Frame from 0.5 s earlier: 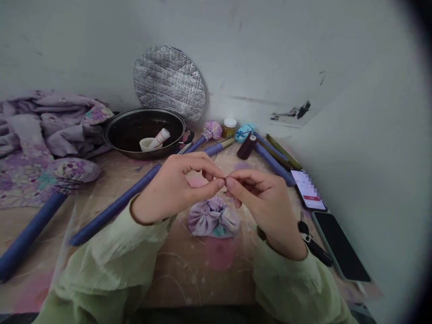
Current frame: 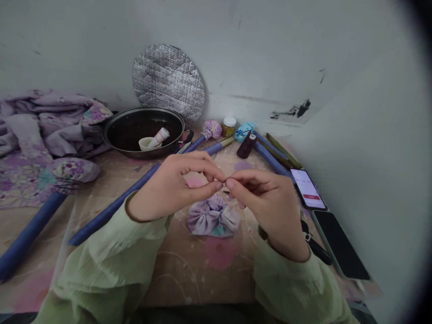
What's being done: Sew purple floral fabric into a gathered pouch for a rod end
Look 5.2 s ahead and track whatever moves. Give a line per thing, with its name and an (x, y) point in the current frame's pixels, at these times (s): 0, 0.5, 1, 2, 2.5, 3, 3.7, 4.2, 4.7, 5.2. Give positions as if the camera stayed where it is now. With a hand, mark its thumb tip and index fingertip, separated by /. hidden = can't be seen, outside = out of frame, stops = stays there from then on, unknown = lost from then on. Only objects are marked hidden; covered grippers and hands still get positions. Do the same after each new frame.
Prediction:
sewing needle with dark thread: (224, 182) (225, 182) (223, 179) (229, 186) (233, 187) (233, 183) (238, 182) (244, 180) (247, 180) (250, 179)
left hand: (223, 185)/(229, 183) (225, 184)/(229, 184) (221, 179)/(222, 182) (227, 189)/(230, 186) (233, 187)/(235, 193) (233, 182)/(237, 194) (241, 190)/(240, 193) (244, 189)/(240, 195) (244, 192)/(242, 199) (246, 196)/(242, 202)
right hand: (227, 183)/(226, 187) (229, 183)/(226, 187) (229, 183)/(225, 185) (232, 189)/(228, 193) (235, 189)/(231, 197) (239, 185)/(233, 187) (244, 178)/(239, 184) (251, 174)/(246, 181) (255, 171)/(250, 181) (259, 169)/(256, 180)

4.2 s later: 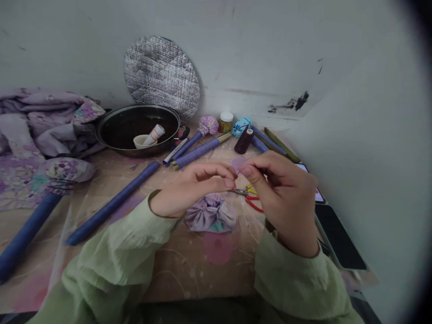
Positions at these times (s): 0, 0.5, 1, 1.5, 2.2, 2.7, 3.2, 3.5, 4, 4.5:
sewing needle with dark thread: (238, 175) (240, 174) (243, 173) (246, 173) (226, 180) (230, 167) (232, 172) (232, 169) (235, 175) (231, 177)
left hand: (237, 184)/(234, 190) (238, 187)/(236, 194) (239, 191)/(236, 197) (235, 195)/(235, 203) (216, 171)/(210, 185) (220, 174)/(233, 176) (234, 180)/(233, 185) (232, 174)/(231, 182) (238, 184)/(234, 187) (229, 178)/(221, 186)
right hand: (244, 168)/(240, 175) (249, 165)/(245, 176) (253, 163)/(250, 174) (257, 162)/(253, 173) (235, 176)/(235, 185) (234, 173)/(230, 165) (239, 167)/(234, 167) (240, 168)/(234, 163) (238, 170)/(232, 175) (239, 167)/(238, 171)

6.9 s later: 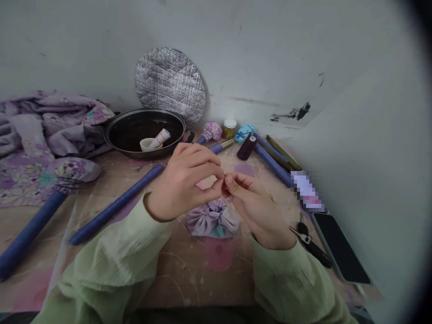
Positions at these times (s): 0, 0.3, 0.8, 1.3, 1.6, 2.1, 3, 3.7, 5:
sewing needle with dark thread: (224, 177) (225, 178) (234, 178) (235, 181) (235, 182) (228, 185) (227, 190) (228, 193) (225, 190)
left hand: (223, 176)/(220, 181) (224, 177)/(221, 182) (235, 185)/(234, 187) (240, 189)/(233, 193) (240, 189)/(230, 191) (226, 187)/(225, 189) (222, 192)/(229, 193) (226, 197)/(230, 196) (216, 183)/(218, 188)
right hand: (226, 177)/(225, 188) (229, 176)/(224, 187) (238, 174)/(233, 177) (242, 184)/(234, 190) (241, 184)/(234, 189) (234, 186)/(227, 183) (229, 192)/(228, 193) (230, 195)/(229, 197) (228, 196)/(224, 190)

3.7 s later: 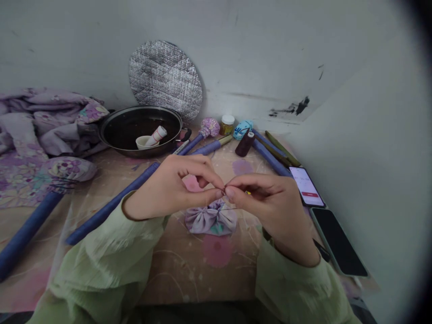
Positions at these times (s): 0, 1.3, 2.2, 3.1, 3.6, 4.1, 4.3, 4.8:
sewing needle with dark thread: (224, 190) (221, 186) (224, 189) (226, 184) (226, 189) (229, 190) (231, 190) (233, 188)
left hand: (221, 193)/(226, 193) (212, 180)/(213, 185) (215, 173)/(230, 181) (220, 185)/(220, 191) (225, 180)/(227, 193) (232, 183)/(229, 204) (233, 191)/(229, 206) (231, 192)/(230, 208)
right hand: (226, 192)/(225, 194) (224, 193)/(220, 186) (230, 192)/(225, 194) (236, 187)/(232, 189) (234, 191)/(227, 189) (237, 191)/(229, 190) (237, 191)/(229, 190) (241, 187)/(231, 184)

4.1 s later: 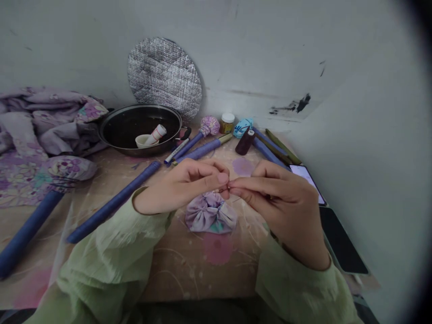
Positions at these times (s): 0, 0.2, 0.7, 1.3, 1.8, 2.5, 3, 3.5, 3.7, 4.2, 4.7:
sewing needle with dark thread: (228, 187) (231, 187) (233, 186) (235, 184) (237, 184) (243, 184) (242, 177) (242, 178) (246, 174) (251, 171) (247, 173)
left hand: (231, 180)/(228, 201) (233, 189)/(229, 203) (231, 190)/(230, 206) (233, 194)/(229, 210) (233, 197)/(228, 212) (236, 199)/(227, 211) (229, 178)/(229, 200) (229, 193)/(229, 198) (227, 191)/(226, 196) (229, 183)/(237, 178) (231, 182)/(236, 182)
right hand: (236, 189)/(228, 188) (236, 189)/(229, 187) (240, 184)/(231, 181) (241, 183)/(234, 181) (244, 183)/(238, 183) (254, 178)/(249, 181) (256, 176)/(254, 181) (257, 174)/(256, 179) (262, 172)/(259, 176) (268, 169)/(264, 169) (263, 170)/(260, 172)

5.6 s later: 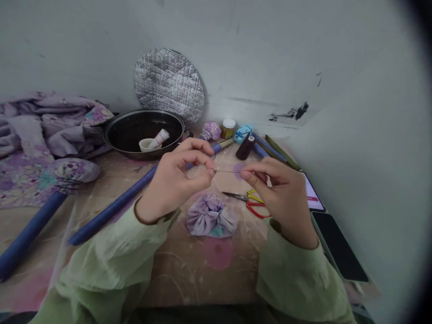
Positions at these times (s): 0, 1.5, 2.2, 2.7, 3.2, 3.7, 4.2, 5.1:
purple floral gathered fabric pouch: (211, 217) (211, 217) (211, 217) (211, 217) (211, 217) (217, 213) (219, 196) (204, 196)
left hand: (212, 171)/(211, 175) (202, 158)/(202, 163) unknown
right hand: (244, 174)/(241, 177) (259, 136)/(257, 138) (256, 141)/(256, 142) (256, 159)/(253, 159) (225, 216)/(223, 204) (232, 208)/(226, 194) (233, 182)/(222, 170) (214, 182)/(207, 174)

